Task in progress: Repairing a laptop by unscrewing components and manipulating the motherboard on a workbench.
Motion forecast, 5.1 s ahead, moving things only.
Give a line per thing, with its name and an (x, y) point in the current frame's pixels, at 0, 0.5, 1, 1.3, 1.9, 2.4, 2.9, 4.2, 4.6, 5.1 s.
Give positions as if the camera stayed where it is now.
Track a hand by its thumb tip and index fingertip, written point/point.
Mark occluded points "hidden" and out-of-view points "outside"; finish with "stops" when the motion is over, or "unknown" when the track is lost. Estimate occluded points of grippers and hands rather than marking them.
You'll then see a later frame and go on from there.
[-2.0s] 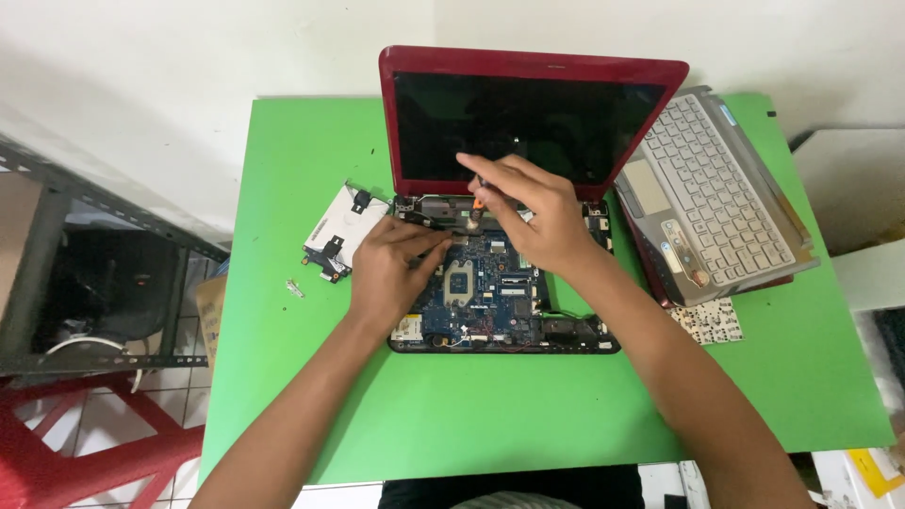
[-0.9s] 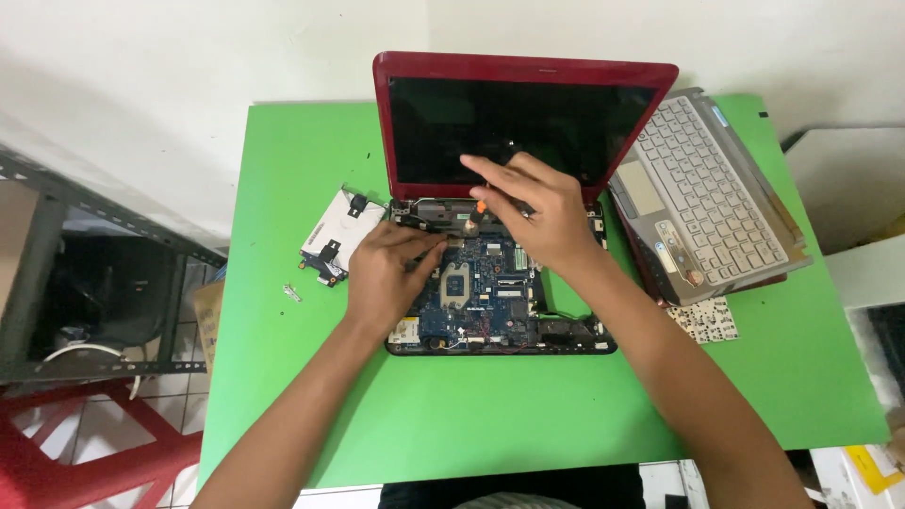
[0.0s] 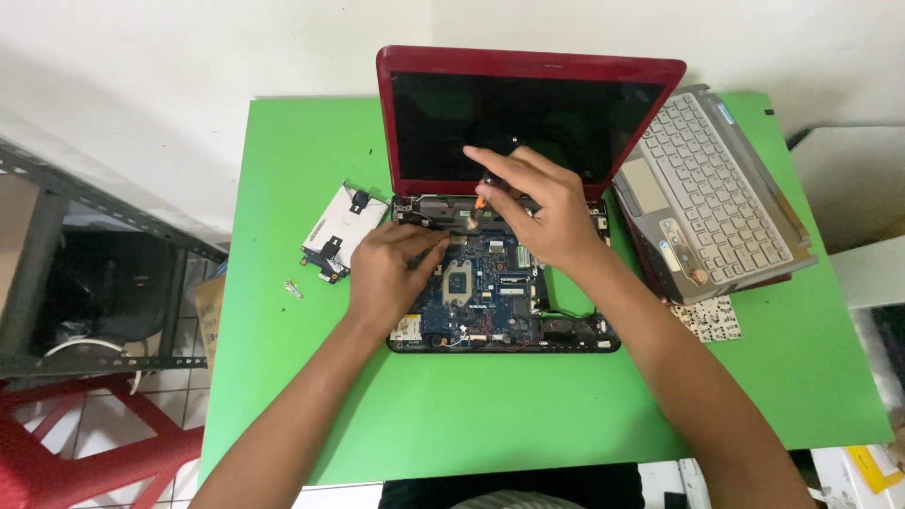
orange and black screwdriver: (481, 202) (478, 200) (483, 204) (483, 206) (480, 204) (480, 209) (542, 155) (532, 168) (522, 178) (511, 191)
left hand: (444, 244)/(448, 239) (444, 244)/(448, 239) (445, 244)/(447, 239) (445, 243)/(447, 239) (445, 242)/(449, 238) (444, 242)/(449, 237) (469, 231)/(465, 223) (438, 223)/(440, 193) (451, 246)/(439, 200) (453, 246)/(442, 222)
right hand: (484, 184)/(468, 152) (479, 190)/(464, 151) (483, 186)/(468, 154) (477, 193)/(462, 156) (481, 190)/(465, 152) (476, 194)/(462, 161) (550, 131)/(546, 98) (547, 140)/(538, 118) (538, 155)/(528, 132) (526, 171)/(515, 147)

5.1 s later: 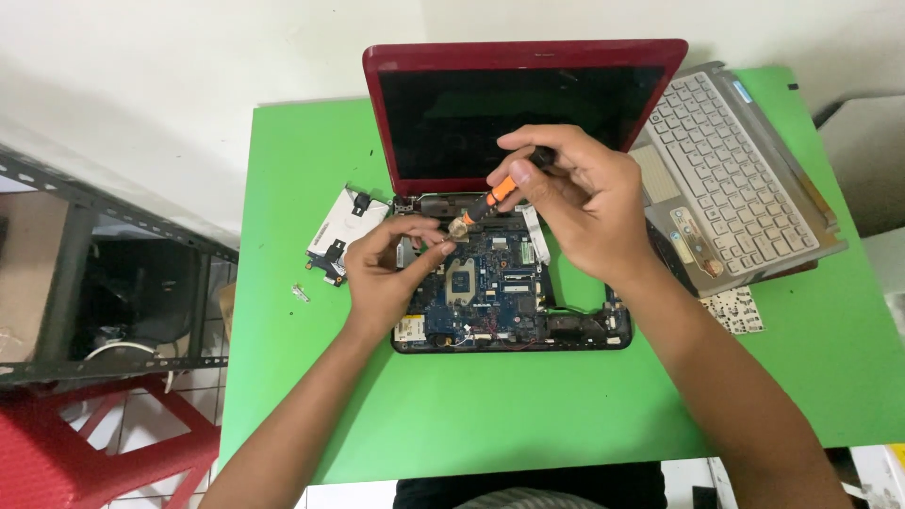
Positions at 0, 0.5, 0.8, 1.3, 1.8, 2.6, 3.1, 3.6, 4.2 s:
orange and black screwdriver: (498, 192) (486, 193) (471, 208) (458, 214) (451, 216) (449, 223) (456, 206) (462, 196) (484, 204)
left hand: (450, 247)/(437, 224) (408, 234)/(405, 226) (390, 238)/(401, 234) (382, 240)/(392, 232) (383, 230)/(386, 235) (381, 225)/(390, 218) (389, 220)/(398, 217) (398, 223)/(402, 208) (433, 238)/(445, 228)
right hand: (510, 171)/(500, 146) (509, 172)/(501, 153) (503, 192)/(499, 176) (493, 206)/(488, 192) (490, 212)/(488, 199) (480, 229)/(474, 220) (485, 199)/(483, 187) (495, 184)/(488, 175) (496, 182)/(486, 163)

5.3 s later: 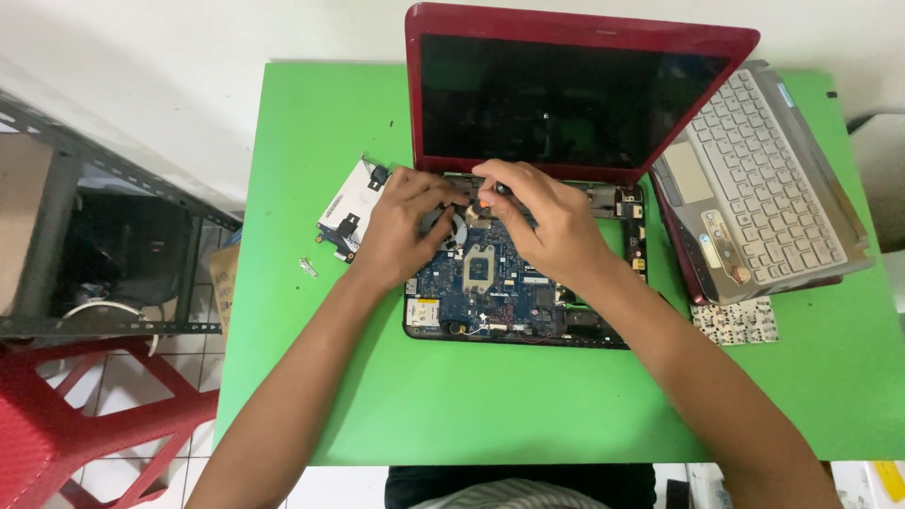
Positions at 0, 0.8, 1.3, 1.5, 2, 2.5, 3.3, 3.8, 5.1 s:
orange and black screwdriver: (486, 199) (515, 174) (527, 167) (522, 169) (513, 172) (514, 179) (505, 182) (507, 181) (550, 212)
left hand: (451, 208)/(466, 201) (464, 208)/(462, 201) (441, 195)/(443, 184) (435, 192)/(440, 183) (432, 191)/(438, 183) (433, 193)/(438, 187) (432, 189)/(438, 183) (426, 188)/(434, 185) (474, 226)/(478, 214)
right hand: (490, 190)/(480, 166) (539, 152)/(530, 131) (579, 146)/(568, 120) (568, 153)/(556, 126) (558, 160)/(546, 140) (549, 172)/(540, 151) (548, 176)/(543, 164) (547, 176)/(543, 165) (554, 190)/(537, 180)

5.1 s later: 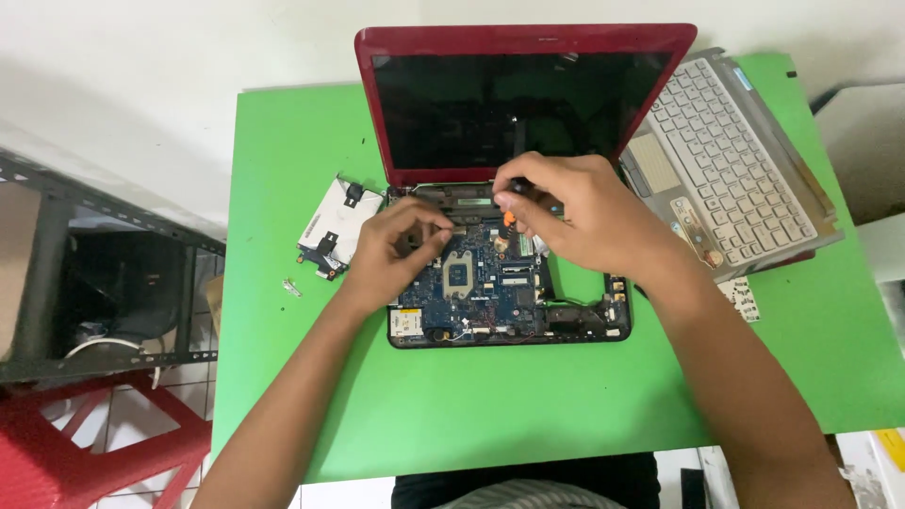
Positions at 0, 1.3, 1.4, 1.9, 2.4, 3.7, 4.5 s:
orange and black screwdriver: (509, 216) (499, 219) (496, 213) (497, 199) (493, 199) (498, 181) (533, 218)
left hand: (446, 236)/(449, 224) (458, 255)/(464, 243) (463, 258)/(467, 247) (458, 247)/(455, 238) (454, 242)/(454, 236) (443, 231)/(447, 226) (448, 233)/(455, 221)
right hand: (510, 195)/(494, 187) (502, 202)/(485, 193) (501, 195)/(488, 186) (506, 178)/(496, 169) (502, 176)/(492, 169) (516, 154)/(507, 149) (538, 199)/(531, 192)

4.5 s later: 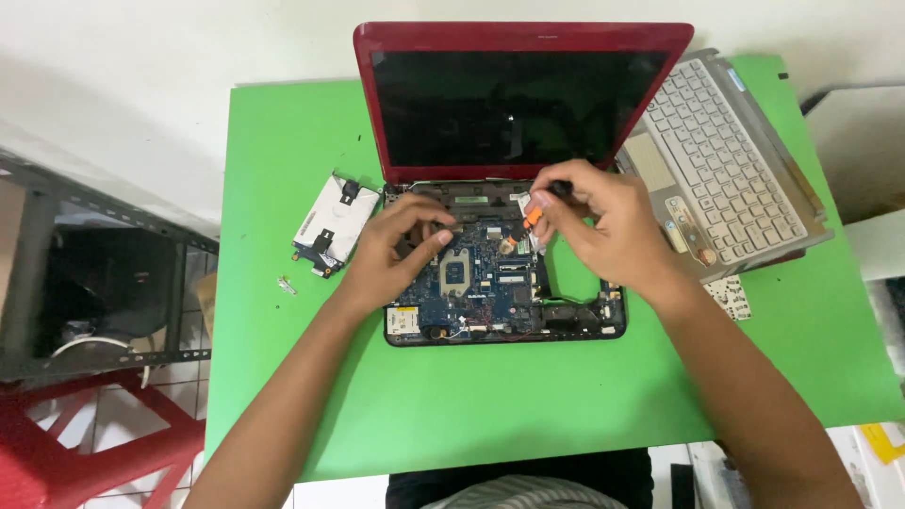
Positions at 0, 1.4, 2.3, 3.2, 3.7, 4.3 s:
orange and black screwdriver: (532, 216) (524, 230) (502, 230) (508, 222) (508, 224) (503, 230)
right hand: (537, 198)/(531, 191) (529, 214)/(526, 198) (501, 213)/(478, 186) (503, 223)/(478, 179) (505, 208)/(481, 172) (501, 216)/(474, 183)

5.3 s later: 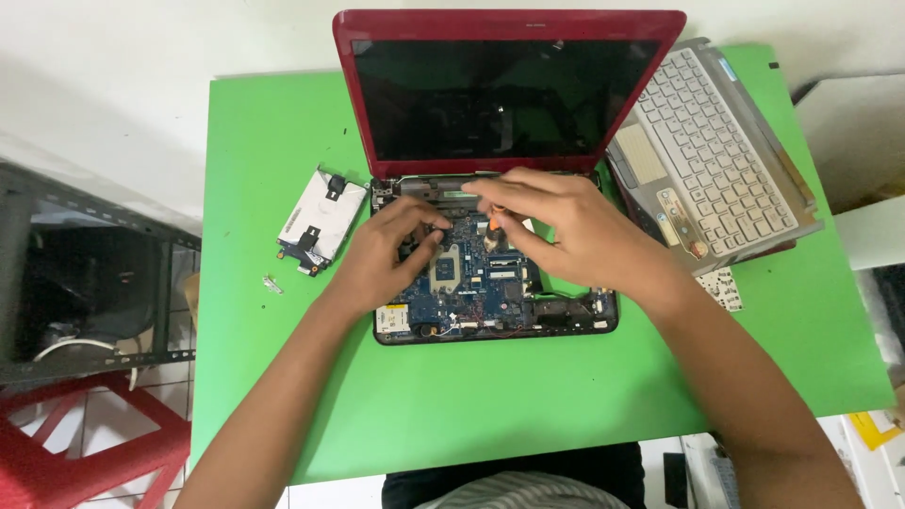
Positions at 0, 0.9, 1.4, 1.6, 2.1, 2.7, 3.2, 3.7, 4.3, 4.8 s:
orange and black screwdriver: (493, 223) (497, 216) (513, 197) (536, 181) (537, 182) (531, 191) (574, 215) (569, 223) (602, 211) (622, 191)
left hand: (440, 234)/(447, 225) (439, 233)/(448, 225) (456, 250)/(467, 239) (479, 272)/(487, 249) (489, 279)/(482, 258) (484, 288)/(480, 252) (284, 268)/(267, 253) (331, 317)/(330, 306) (377, 296)/(380, 280) (545, 242)/(541, 205)
right hand: (502, 215)/(471, 189) (497, 209)/(473, 172) (520, 183)/(502, 155) (541, 161)/(529, 130) (545, 161)/(531, 133) (537, 177)/(524, 147) (594, 195)/(591, 180) (593, 197)/(589, 185) (646, 176)/(631, 167) (682, 167)/(665, 159)

